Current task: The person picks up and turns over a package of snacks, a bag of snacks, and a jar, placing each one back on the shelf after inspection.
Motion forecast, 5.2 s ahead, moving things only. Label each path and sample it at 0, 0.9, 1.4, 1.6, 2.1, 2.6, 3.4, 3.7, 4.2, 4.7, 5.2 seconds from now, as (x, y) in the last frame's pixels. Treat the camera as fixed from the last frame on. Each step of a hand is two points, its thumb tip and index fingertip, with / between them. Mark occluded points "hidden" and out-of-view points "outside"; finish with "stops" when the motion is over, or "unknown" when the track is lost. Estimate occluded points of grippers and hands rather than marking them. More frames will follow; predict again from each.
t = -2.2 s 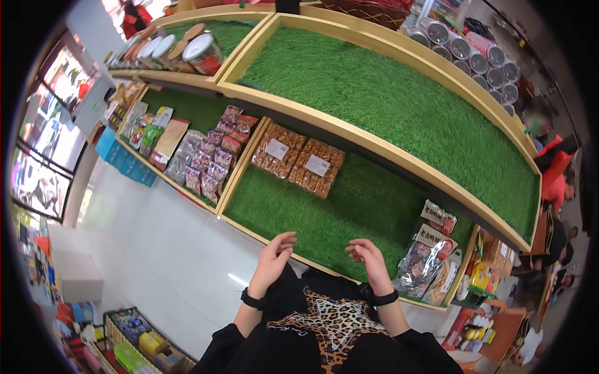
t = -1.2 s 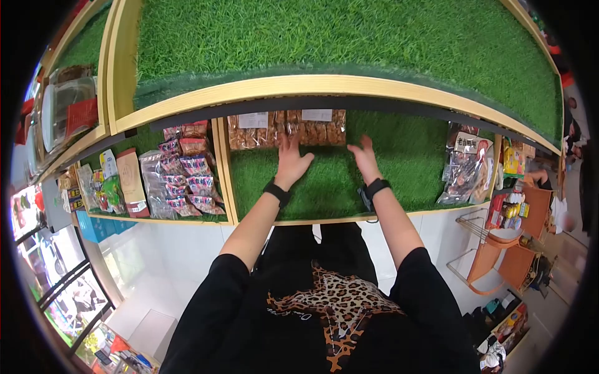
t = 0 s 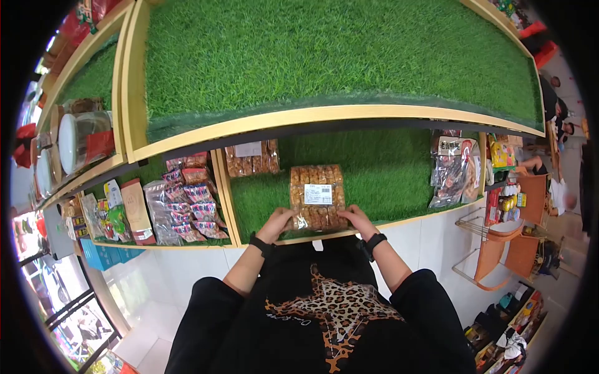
clear pack of golden pastries: (317, 197) (399, 211) (475, 272) (485, 285) (499, 274) (527, 235) (535, 232) (536, 226) (539, 200) (537, 178) (522, 134)
left hand: (295, 209)/(294, 214) (355, 226)/(355, 206) (447, 281)/(450, 257) (465, 289)/(470, 269) (489, 277)/(491, 259) (522, 235)/(521, 221) (532, 240)/(530, 229) (536, 236)/(534, 224) (539, 212)/(536, 198) (537, 195)/(532, 182) (528, 148)/(522, 138)
right hand: (338, 212)/(344, 208) (410, 245)/(403, 233) (461, 299)/(459, 297) (466, 309)/(463, 309) (482, 299)/(480, 291) (517, 261)/(514, 256) (531, 253)/(528, 247) (534, 246)/(532, 241) (541, 222)/(538, 215) (544, 197)/(540, 191) (533, 151)/(527, 150)

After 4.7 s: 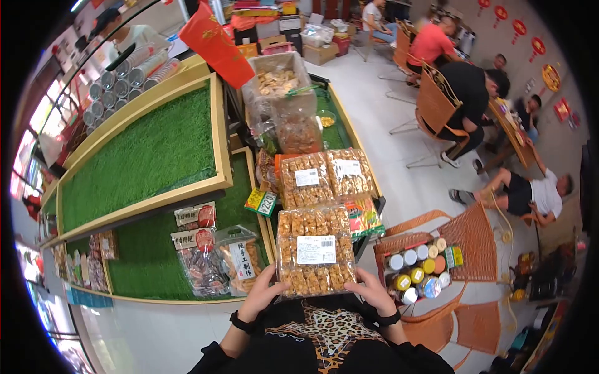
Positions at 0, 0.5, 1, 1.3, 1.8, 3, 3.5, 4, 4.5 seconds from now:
clear pack of golden pastries: (315, 251) (312, 181) (305, 177) stops
left hand: (289, 286)/(285, 263) (295, 203)/(289, 191) (289, 218)/(281, 213) (275, 267)/(265, 258) (286, 310)/(275, 301) outside outside (145, 363)/(142, 358) (113, 357)/(110, 353)
right hand: (344, 284)/(344, 272) (339, 197)/(337, 199) (342, 204)/(342, 195) (372, 224)/(368, 223) (320, 255)/(314, 252) (206, 364)/(204, 359) (150, 337)/(150, 333) (142, 323)/(142, 320) (112, 320)/(113, 318)

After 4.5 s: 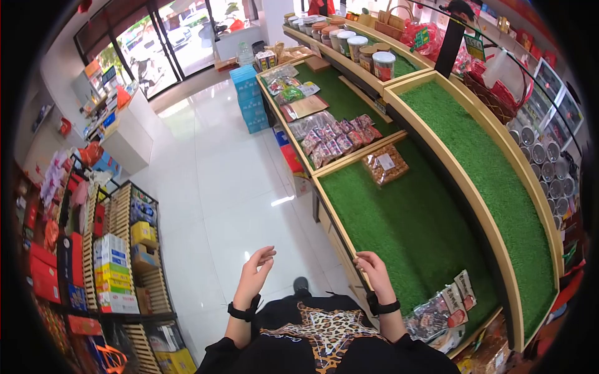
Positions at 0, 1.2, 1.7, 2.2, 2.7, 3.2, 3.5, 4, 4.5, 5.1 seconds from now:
clear pack of golden pastries: (385, 165) (385, 165) (385, 165) (381, 164) (378, 178) (378, 180) (378, 179) (376, 179) (367, 178) (377, 182)
left hand: (271, 261)/(273, 249) (351, 166)/(356, 163) (361, 149)/(366, 150) (369, 153)/(371, 152) (360, 171)/(360, 171) (361, 172)/(358, 176) (358, 179)/(355, 185) (362, 172)/(359, 177) (352, 173)/(348, 178) (365, 173)/(362, 181)
right hand: (359, 260)/(357, 255) (380, 207)/(379, 206) (375, 187)/(376, 189) (379, 188)/(381, 192) (356, 187)/(361, 191) (380, 195)/(394, 201) (361, 196)/(366, 201) (382, 195)/(389, 203) (370, 186)/(366, 195) (380, 198)/(375, 201)

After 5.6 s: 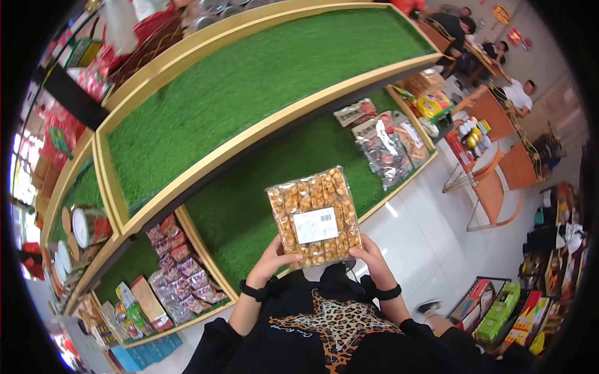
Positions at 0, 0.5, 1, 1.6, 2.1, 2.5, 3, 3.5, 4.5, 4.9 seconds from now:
clear pack of golden pastries: (314, 220) (443, 227) (466, 200) (475, 154) (488, 139) (498, 138) (492, 113) (479, 89) (441, 65) (437, 68)
left hand: (301, 257)/(295, 231) (427, 245)/(419, 231) (458, 199)/(451, 195) (471, 153)/(462, 151) (490, 147)/(478, 138) (500, 146)/(490, 136) (493, 121)/(485, 112) (483, 98)/(472, 90) (451, 75)/(443, 76) (458, 84)/(453, 84)
right hand: (350, 250)/(349, 237) (462, 262)/(460, 249) (475, 235)/(472, 226) (489, 181)/(484, 177) (503, 160)/(497, 156) (510, 157)/(505, 154) (505, 130)/(499, 127) (492, 104)/(486, 102) (450, 71)/(448, 75) (449, 74)/(446, 78)

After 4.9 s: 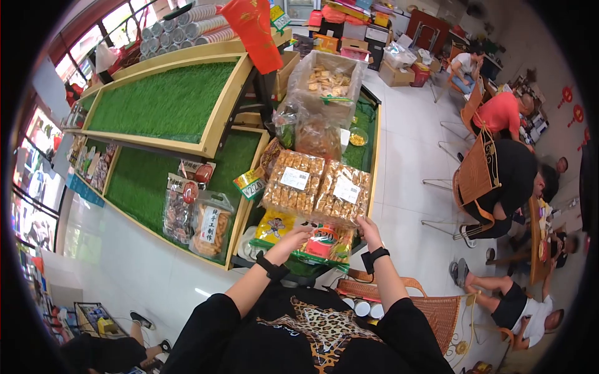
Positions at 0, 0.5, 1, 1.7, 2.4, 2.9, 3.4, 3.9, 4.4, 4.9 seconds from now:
bag of braised duck wings: (180, 208) (180, 208) (180, 208) (180, 208) (180, 208) (180, 208) (180, 208) (180, 207) (169, 209) (168, 226)
left hand: (308, 235)/(313, 230) (252, 263)/(257, 257) (191, 284)/(198, 275) (132, 299)/(137, 293) (118, 242)/(124, 238) (135, 194)/(142, 192) (156, 191)/(164, 194) (165, 188)/(171, 190) (151, 194)/(153, 199) (138, 216)/(142, 215)
right hand: (358, 217)/(356, 221) (324, 249)/(332, 238) (269, 271)/(269, 267) (193, 275)/(193, 271) (179, 230)/(181, 227) (184, 199)/(191, 197) (191, 198)/(204, 192) (188, 191)/(201, 186) (185, 196)/(188, 197) (189, 229)/(187, 226)

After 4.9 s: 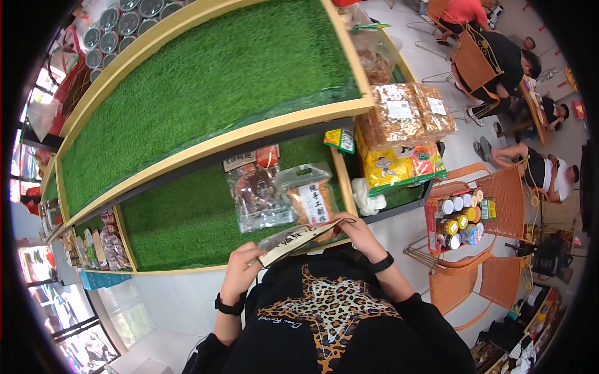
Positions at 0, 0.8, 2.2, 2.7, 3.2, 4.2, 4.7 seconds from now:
bag of braised duck wings: (298, 240) (408, 191) (393, 180) (393, 179) stops
left hand: (262, 262)/(266, 256) (417, 196)/(419, 187) (387, 198)/(386, 199) (376, 204)/(372, 202) (369, 195)/(367, 189) (276, 229)/(278, 226) (231, 228)/(236, 226)
right hand: (339, 222)/(331, 221) (419, 201)/(406, 200) (426, 171)/(427, 164) (428, 190)/(421, 194) (429, 184)/(424, 184) (371, 201)/(366, 206) (292, 218)/(294, 215)

